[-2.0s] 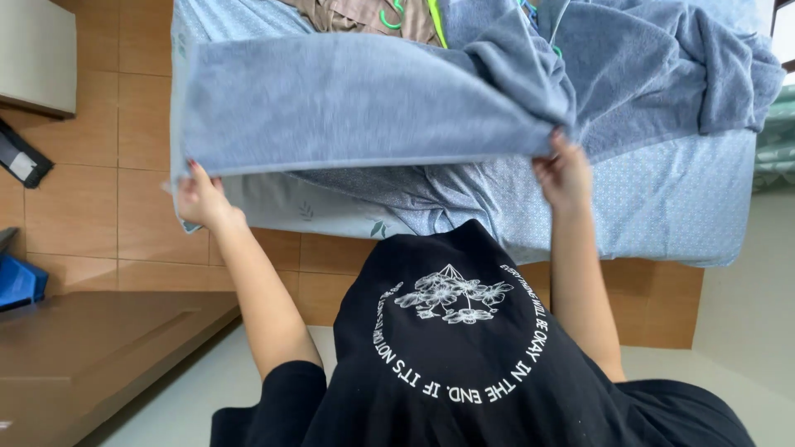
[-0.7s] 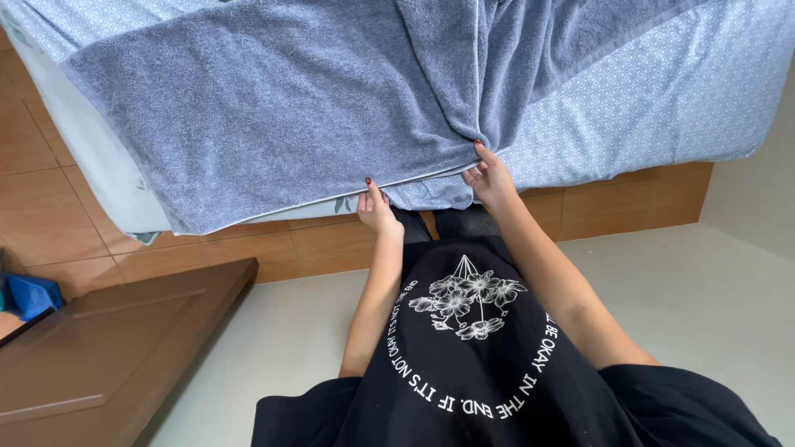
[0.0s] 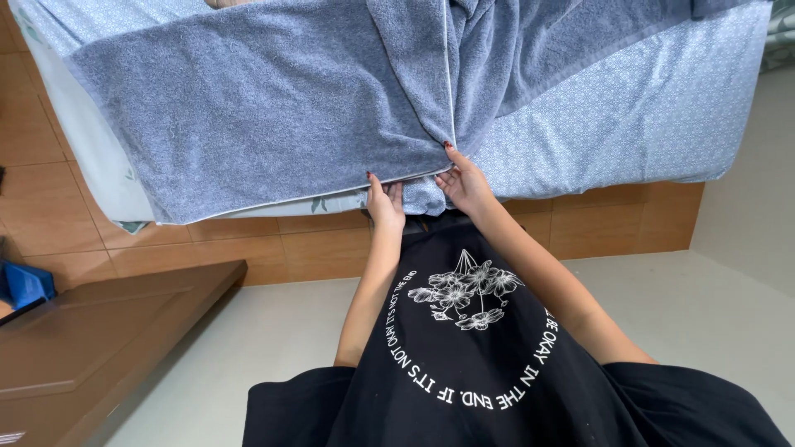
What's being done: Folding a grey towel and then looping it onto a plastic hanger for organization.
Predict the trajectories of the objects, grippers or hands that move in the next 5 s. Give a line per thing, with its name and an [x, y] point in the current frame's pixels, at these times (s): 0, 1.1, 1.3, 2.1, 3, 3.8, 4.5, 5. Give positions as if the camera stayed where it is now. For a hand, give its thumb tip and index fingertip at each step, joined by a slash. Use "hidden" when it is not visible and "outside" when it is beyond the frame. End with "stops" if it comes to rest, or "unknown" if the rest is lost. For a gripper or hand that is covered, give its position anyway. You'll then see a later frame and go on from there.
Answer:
grey towel: [342, 106] [317, 101] [322, 108] [336, 111] [313, 129] [298, 117] [303, 134] [366, 153]
left hand: [367, 175]/[377, 174] [362, 182]/[364, 182] [356, 178]/[359, 185] [333, 180]/[335, 181] [303, 206]/[311, 215] [145, 179]/[155, 180] [129, 185]/[149, 176] [335, 215]/[338, 215]
right hand: [452, 146]/[446, 151] [422, 85]/[443, 92] [450, 70]/[463, 80] [506, 116]/[497, 101] [511, 78]/[494, 84] [567, 34]/[543, 29] [777, 44]/outside [609, 201]/[611, 193]

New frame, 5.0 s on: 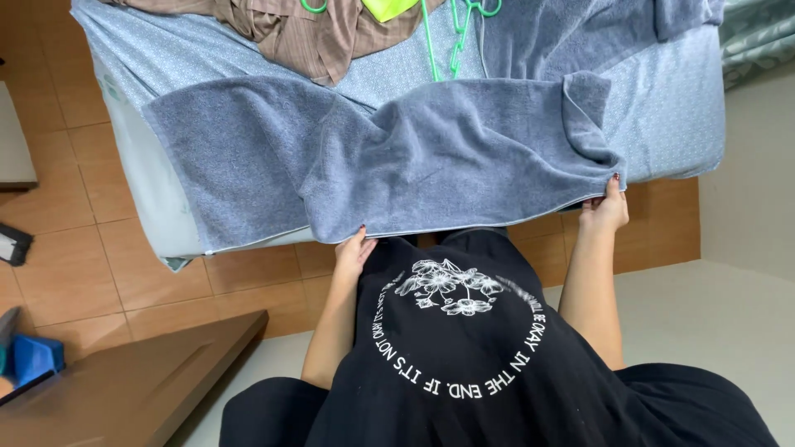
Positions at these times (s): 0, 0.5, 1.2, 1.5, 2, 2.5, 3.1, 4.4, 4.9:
grey towel: [391, 161] [428, 115] [409, 137] [418, 137] [429, 136] [411, 133] [392, 139] [392, 135] [417, 132]
left hand: [363, 227]/[365, 228] [312, 130]/[320, 145] [389, 229]/[388, 228] [464, 222]/[472, 222] [536, 183]/[538, 190] [511, 187]/[509, 190] [459, 186]/[462, 192] [465, 177]/[469, 180] [466, 158]/[472, 154]
right hand: [618, 176]/[619, 170] [740, 36]/[745, 56] [592, 184]/[595, 191] [619, 177]/[609, 179] [630, 185]/[621, 188] [575, 189]/[556, 190] [524, 172]/[520, 192] [575, 192]/[565, 191] [655, 154]/[664, 137]

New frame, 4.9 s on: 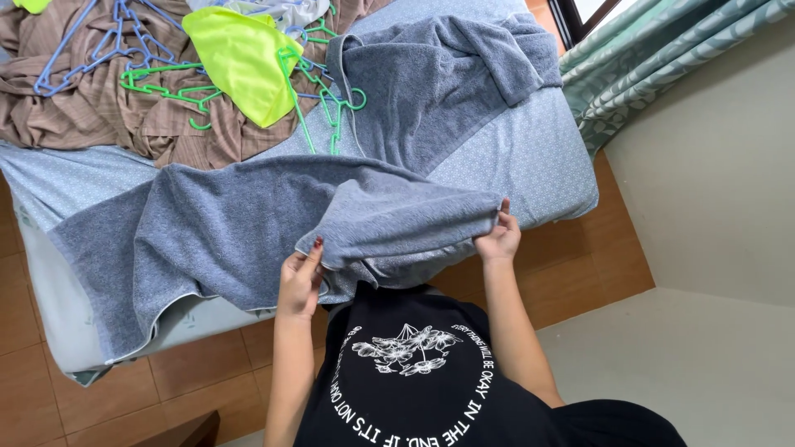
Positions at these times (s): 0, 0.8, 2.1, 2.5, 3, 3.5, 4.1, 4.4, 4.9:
grey towel: [267, 230] [267, 221] [252, 226] [265, 228] [272, 227] [271, 225] [274, 220] [275, 225] [308, 215]
left hand: [311, 247]/[318, 242] [290, 243]/[297, 232] [278, 246]/[288, 230] [345, 232]/[353, 224] [336, 229]/[349, 215] [338, 247]/[350, 233] [347, 252]/[359, 236] [332, 254]/[343, 242] [387, 255]/[352, 233]
right hand: [503, 213]/[508, 197] [508, 204]/[510, 186] [485, 153]/[469, 143] [419, 249]/[407, 257] [424, 250]/[415, 251] [390, 268]/[381, 273] [404, 249]/[385, 260] [429, 241]/[423, 239] [498, 213]/[501, 206]

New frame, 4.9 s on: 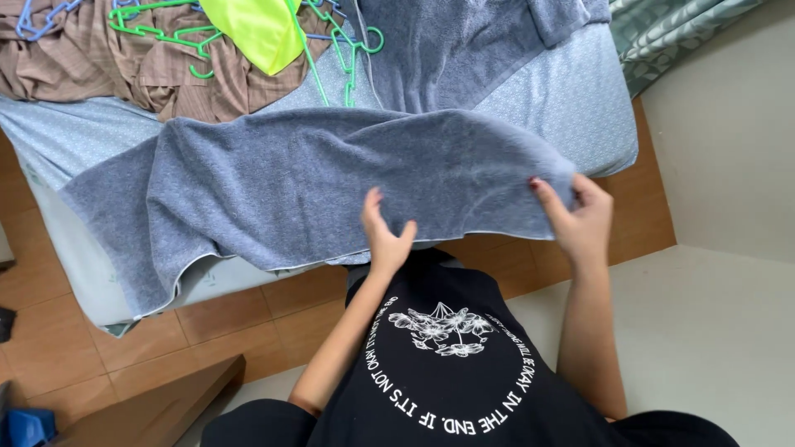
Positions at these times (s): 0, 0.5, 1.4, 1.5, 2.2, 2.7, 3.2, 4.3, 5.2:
grey towel: [323, 186] [297, 192] [263, 191] [260, 191] [267, 202] [262, 197] [258, 178] [249, 181] [204, 191]
green plastic hanger: [334, 48] [334, 48] [334, 48] [334, 48] [334, 48] [334, 48] [334, 48] outside [332, 101]
left hand: [406, 224]/[368, 200] [390, 212]/[388, 187] [282, 221]/[275, 215] [289, 219]/[278, 216] [313, 248]/[300, 244] [322, 262]/[299, 236] [294, 249]/[292, 249] [283, 202]/[289, 201] [296, 159]/[292, 134]
right hand: [535, 186]/[537, 177] [438, 224]/[445, 194] [489, 159]/[485, 142] [514, 139]/[517, 122] [554, 96]/[568, 78] [553, 116]/[541, 94] [478, 100]/[460, 95] [339, 20]/[338, 18] [308, 83]/[307, 80]

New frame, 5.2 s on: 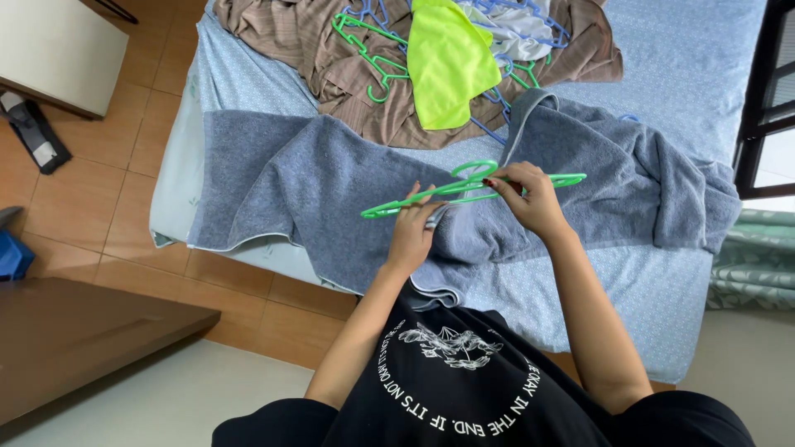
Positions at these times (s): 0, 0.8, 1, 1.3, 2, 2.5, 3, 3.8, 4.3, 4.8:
grey towel: [354, 205] [360, 261] [358, 269] [365, 255] [355, 271] [231, 223] [241, 182] [257, 188] [246, 196] [274, 225]
green plastic hanger: [475, 189] [550, 158] [547, 164] stops
left hand: [433, 223]/[445, 206] [442, 373]/[449, 355] [460, 394]/[469, 380] outside/[512, 437] [339, 378]/[351, 368] [131, 316]/[150, 289] [179, 249]/[201, 251] [308, 274]/[314, 274] [319, 278]/[319, 279] [286, 320]/[282, 318]
right hand: [488, 186]/[487, 182] [554, 222]/[584, 196] [493, 252]/[496, 237] [463, 274]/[455, 272] [554, 212]/[546, 207] [322, 44]/[330, 48] [242, 140]/[254, 110] [374, 158]/[384, 136] [362, 182]/[377, 163] [403, 185]/[428, 184]

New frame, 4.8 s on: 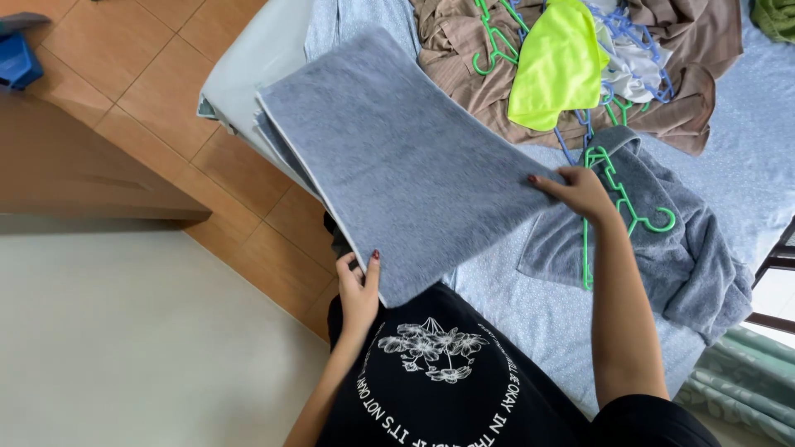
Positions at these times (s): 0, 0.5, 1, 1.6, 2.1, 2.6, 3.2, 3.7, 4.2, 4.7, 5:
grey towel: [397, 168] [407, 195] [415, 210] [420, 198] [406, 184] [393, 167] [378, 134] [381, 147] [389, 167] [397, 175] [400, 175]
left hand: [374, 259]/[365, 255] [417, 303]/[405, 296] [425, 310]/[421, 306] [439, 338]/[441, 326] [352, 214]/[347, 211] [306, 158]/[295, 164] [292, 142]/[297, 141] [291, 139]/[291, 141] [344, 202]/[342, 209] [341, 209]/[339, 212] [346, 208]/[343, 215]
right hand: [533, 184]/[550, 193] [531, 251]/[533, 247] [544, 227]/[548, 223] [554, 243]/[558, 243] [505, 207]/[520, 208] [422, 103]/[438, 95] [410, 65]/[421, 67] [400, 67]/[408, 49] [513, 218]/[528, 219] [578, 263]/[618, 274] [580, 259]/[585, 268]

